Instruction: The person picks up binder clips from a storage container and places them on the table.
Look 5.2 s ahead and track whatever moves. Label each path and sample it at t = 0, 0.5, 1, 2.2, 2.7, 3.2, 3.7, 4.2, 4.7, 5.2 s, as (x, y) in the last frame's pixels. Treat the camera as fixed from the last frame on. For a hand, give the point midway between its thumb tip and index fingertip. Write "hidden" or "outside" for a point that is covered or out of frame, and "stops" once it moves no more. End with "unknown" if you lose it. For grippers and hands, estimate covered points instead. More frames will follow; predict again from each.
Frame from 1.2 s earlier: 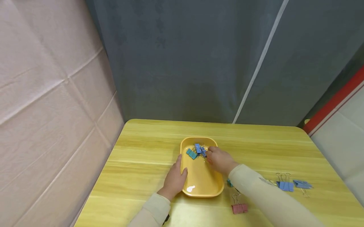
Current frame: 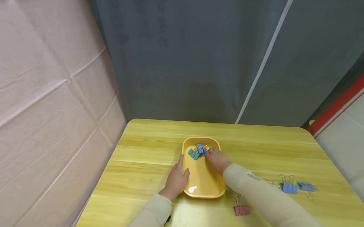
pink binder clip: hidden hidden hidden hidden (214, 164) (218, 165) (226, 167) (236, 169) (244, 178) (248, 187)
right hand: (210, 158) (210, 159) (210, 160) (211, 161) (214, 164) (217, 164) (225, 165) (235, 168) (243, 177) (246, 186)

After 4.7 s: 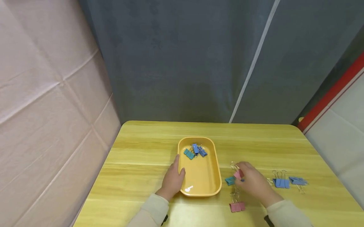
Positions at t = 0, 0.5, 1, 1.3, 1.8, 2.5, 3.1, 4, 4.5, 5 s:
pink binder clip: (238, 175) (242, 183) (246, 190) (248, 191) (254, 197) (258, 203) (259, 204) (260, 208) (257, 208) (254, 207)
right hand: (237, 174) (240, 182) (244, 189) (246, 191) (252, 196) (256, 203) (258, 205) (260, 206) (258, 206) (254, 207)

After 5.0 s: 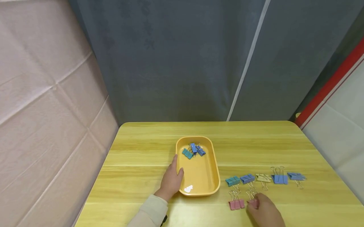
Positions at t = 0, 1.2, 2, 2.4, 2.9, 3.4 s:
right hand: (254, 205) (254, 194) (229, 168) (215, 162) (205, 157) unknown

